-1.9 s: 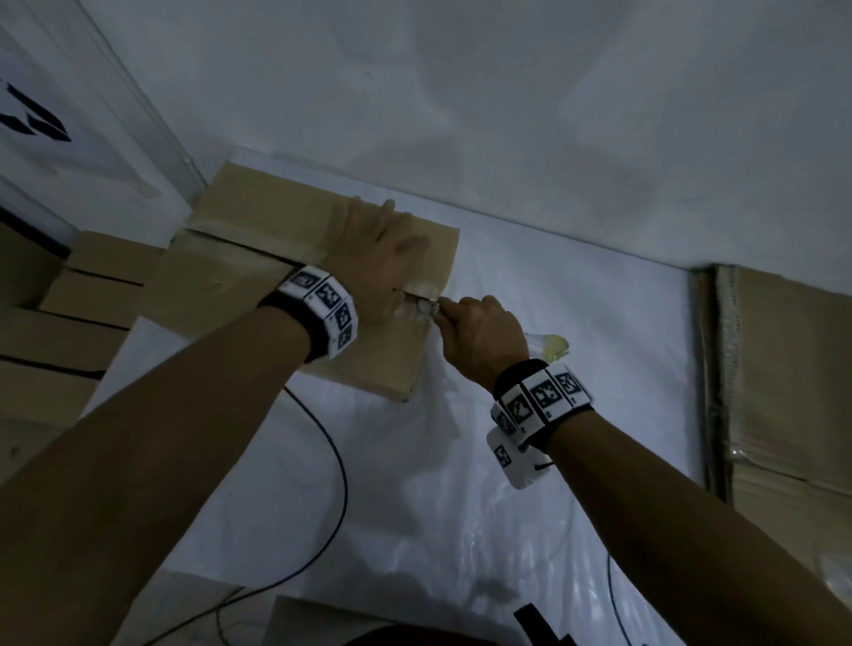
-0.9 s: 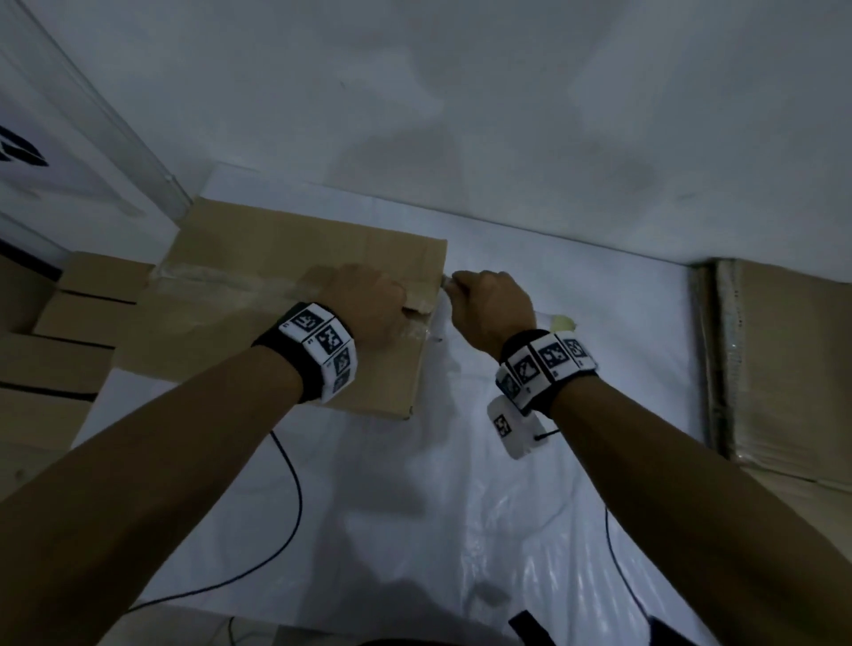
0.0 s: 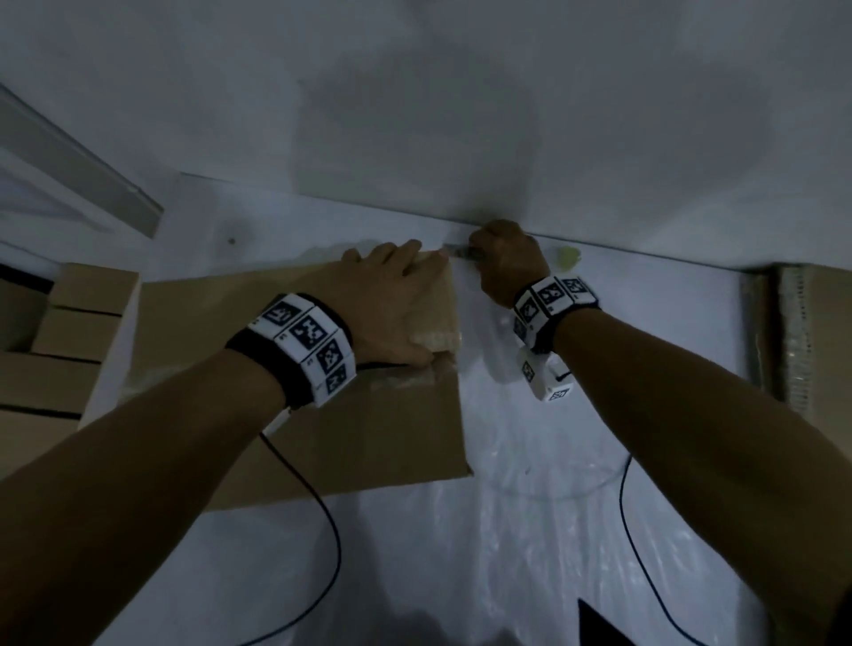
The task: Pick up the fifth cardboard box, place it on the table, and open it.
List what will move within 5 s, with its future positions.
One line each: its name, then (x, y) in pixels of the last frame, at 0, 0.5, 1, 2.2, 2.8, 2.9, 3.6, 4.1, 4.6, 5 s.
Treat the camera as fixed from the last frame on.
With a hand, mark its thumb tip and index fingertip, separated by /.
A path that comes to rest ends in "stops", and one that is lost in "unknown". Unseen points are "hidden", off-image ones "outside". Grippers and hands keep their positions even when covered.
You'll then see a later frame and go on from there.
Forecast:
brown cardboard box with orange print inside: (293, 380) (370, 439) (337, 466) (401, 431) (297, 357) (243, 322) (243, 313) (261, 329) (247, 365) (293, 441)
left hand: (435, 356)/(440, 249) (414, 277)/(337, 247) (124, 336)/(109, 370) (314, 358)/(282, 300) (227, 402)/(153, 396) (141, 386)/(116, 390) (49, 416)/(34, 402) (315, 438)/(282, 370) (293, 439)/(246, 416) (213, 396)/(156, 468)
right hand: (485, 263)/(476, 246) (398, 388)/(411, 376) (392, 452)/(371, 357) (485, 522)/(523, 426) (398, 404)/(352, 360) (324, 429)/(302, 406) (332, 380)/(348, 354) (513, 293)/(519, 283) (534, 330)/(548, 288) (422, 343)/(464, 327)

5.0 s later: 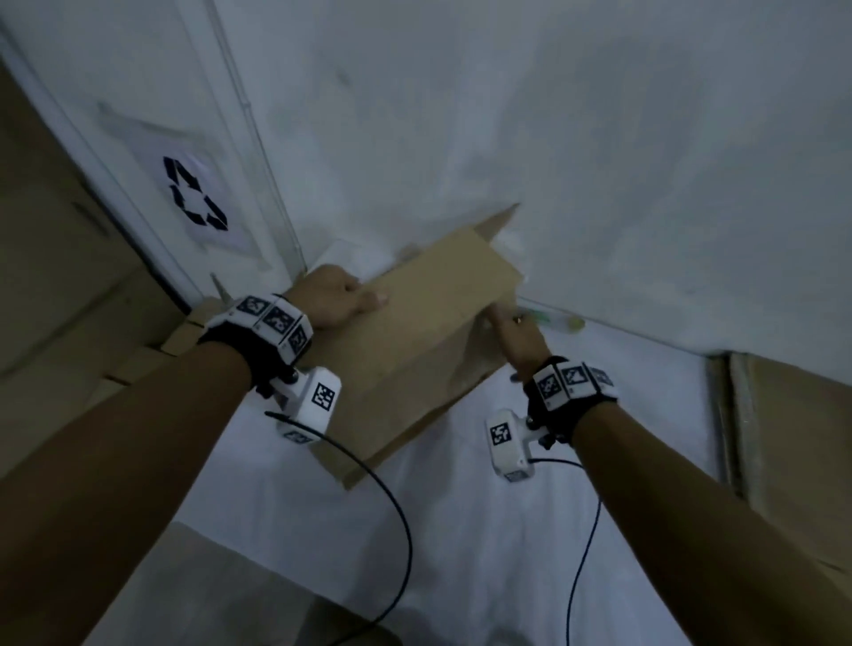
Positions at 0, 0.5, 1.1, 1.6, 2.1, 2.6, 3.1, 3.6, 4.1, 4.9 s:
brown cardboard box with orange print inside: (406, 340) (362, 338) (333, 333) (301, 339) (330, 345) (375, 413) (372, 396) (356, 397) (365, 404) (357, 408)
left hand: (390, 289)/(354, 317) (369, 296)/(356, 301) (308, 308)/(309, 294) (307, 338)/(307, 345) (354, 269)/(334, 265) (342, 383)/(337, 385) (332, 342)/(325, 334) (284, 388)/(258, 367) (395, 389)/(382, 330) (353, 333)/(316, 280)
right hand: (485, 299)/(504, 317) (412, 348)/(421, 377) (420, 351)/(479, 320) (304, 353)/(356, 315) (403, 391)/(405, 388) (424, 404)/(441, 393) (428, 400)/(422, 367) (442, 343)/(447, 322) (408, 382)/(418, 341) (389, 311)/(412, 275)

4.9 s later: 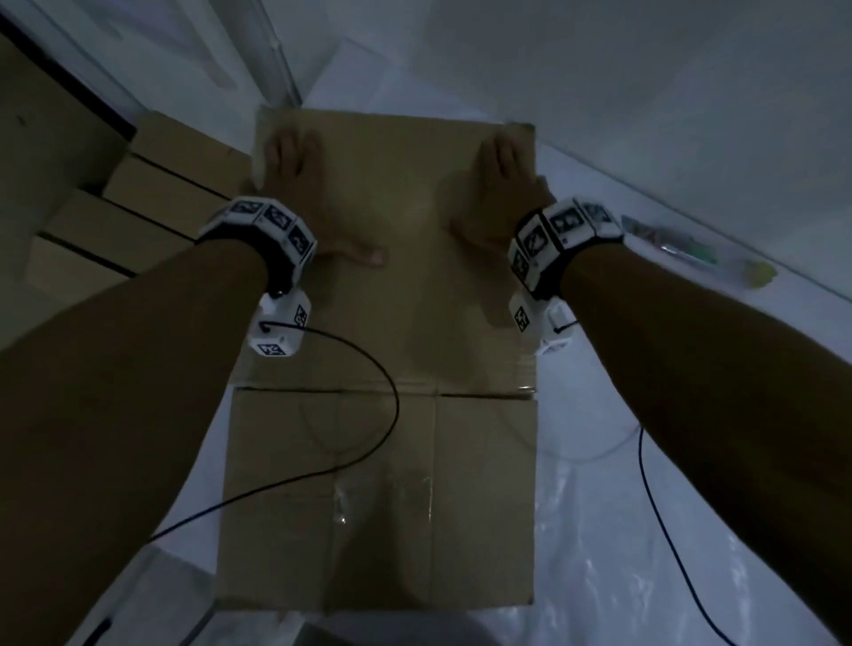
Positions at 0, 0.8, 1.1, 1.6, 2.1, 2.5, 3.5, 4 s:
brown cardboard box with orange print inside: (386, 373) (352, 442) (350, 464) (357, 494) outside outside outside outside
left hand: (381, 252)/(313, 133) (344, 494)/(273, 399) (333, 492)/(263, 405) (277, 417)/(242, 392) (416, 434)/(407, 420) (838, 635)/outside outside outside/(793, 589)
right hand: (445, 217)/(491, 143) (369, 415)/(447, 336) (394, 485)/(444, 430) (446, 463)/(543, 432) (729, 590)/(705, 566) outside outside outside

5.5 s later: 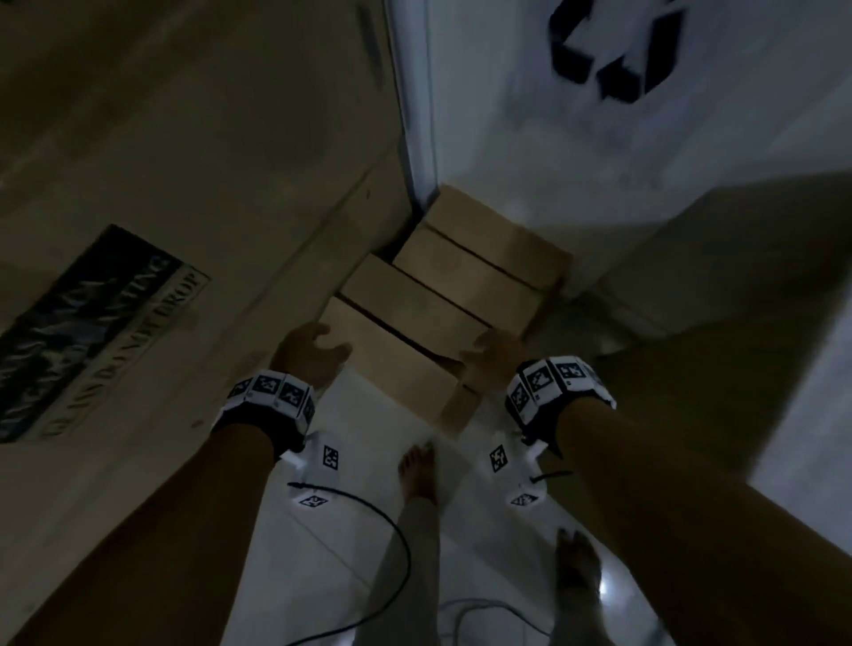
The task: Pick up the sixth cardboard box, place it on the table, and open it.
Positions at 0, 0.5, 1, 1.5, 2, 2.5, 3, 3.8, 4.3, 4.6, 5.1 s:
taped brown cardboard box: (402, 344) (401, 340) (400, 335) (588, 242) outside outside outside outside outside outside outside
right hand: (454, 351)/(476, 348) (447, 380)/(460, 382) (455, 358)/(469, 352) outside unknown

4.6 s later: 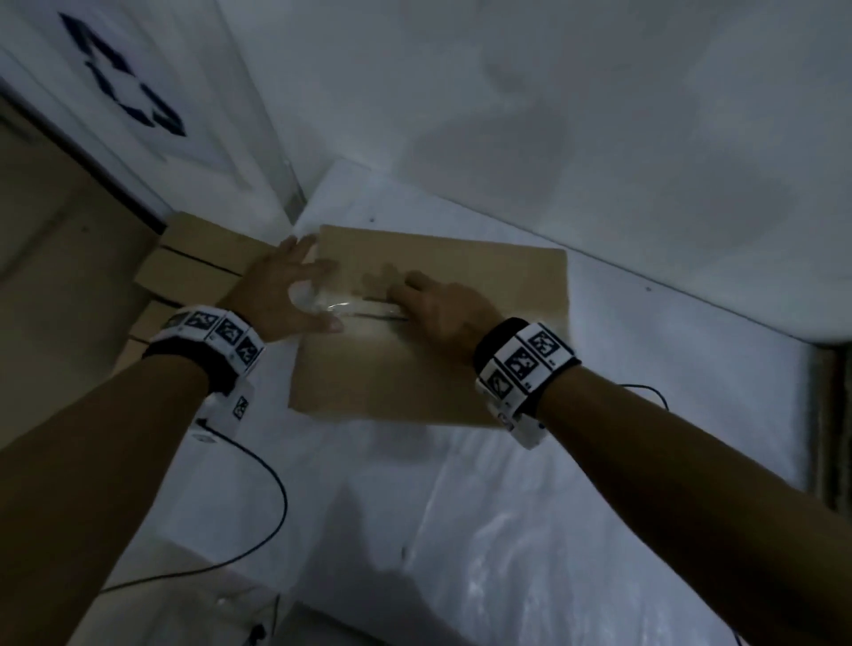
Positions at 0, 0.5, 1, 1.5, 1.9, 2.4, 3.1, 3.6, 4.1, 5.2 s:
taped brown cardboard box: (429, 326) (427, 319) (434, 325) (498, 333) (500, 332) (494, 336) (481, 341) (479, 335) (502, 373) (441, 321)
utility knife with yellow end: (446, 309) (303, 307) (412, 348) (737, 373) outside (812, 443) outside outside (845, 427) (732, 486)
left hand: (348, 331)/(339, 260) (329, 340)/(328, 259) (332, 344)/(328, 264) (534, 417)/(510, 316) (555, 410)/(536, 329) (592, 413)/(540, 335) (546, 367)/(585, 312) (585, 361)/(600, 305) (597, 366)/(581, 335) (451, 351)/(436, 301)
right hand: (403, 309)/(389, 285) (326, 316)/(331, 298) (404, 325)/(406, 320) (586, 339)/(580, 342) (633, 350)/(625, 348) (622, 380)/(636, 404) (620, 393)/(613, 385) (627, 406)/(622, 401) (690, 362)/(682, 364) (515, 404)/(504, 364)

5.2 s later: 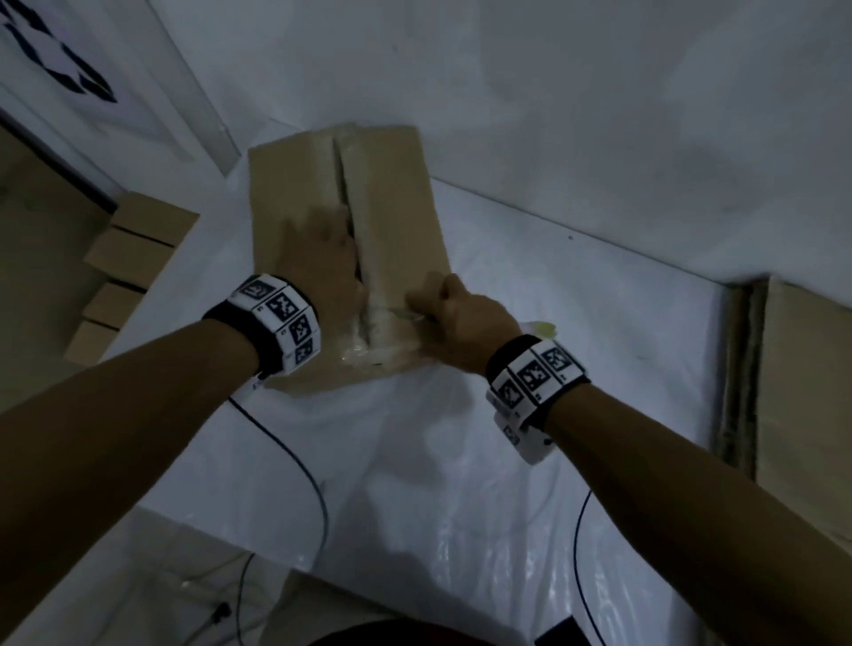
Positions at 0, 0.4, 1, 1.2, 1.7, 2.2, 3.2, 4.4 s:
taped brown cardboard box: (346, 256) (300, 296) (299, 293) (297, 297) (302, 301) (306, 297) (306, 297) (327, 313)
utility knife with yellow end: (526, 329) (456, 300) (429, 348) (420, 357) (439, 380) (422, 395) (523, 379) hidden
left hand: (359, 286)/(346, 240) (343, 397)/(368, 319) (368, 362)/(352, 305) (370, 357)/(353, 306) (384, 351)/(356, 308) (384, 344)/(357, 315) (357, 346)/(361, 319) (373, 223)/(342, 177)
right hand: (419, 334)/(411, 298) (441, 322)/(468, 300) (401, 342)/(420, 365) (400, 355)/(416, 377) (406, 366)/(422, 383) (408, 396)/(413, 417) (427, 367)/(449, 377) (477, 236)/(489, 205)

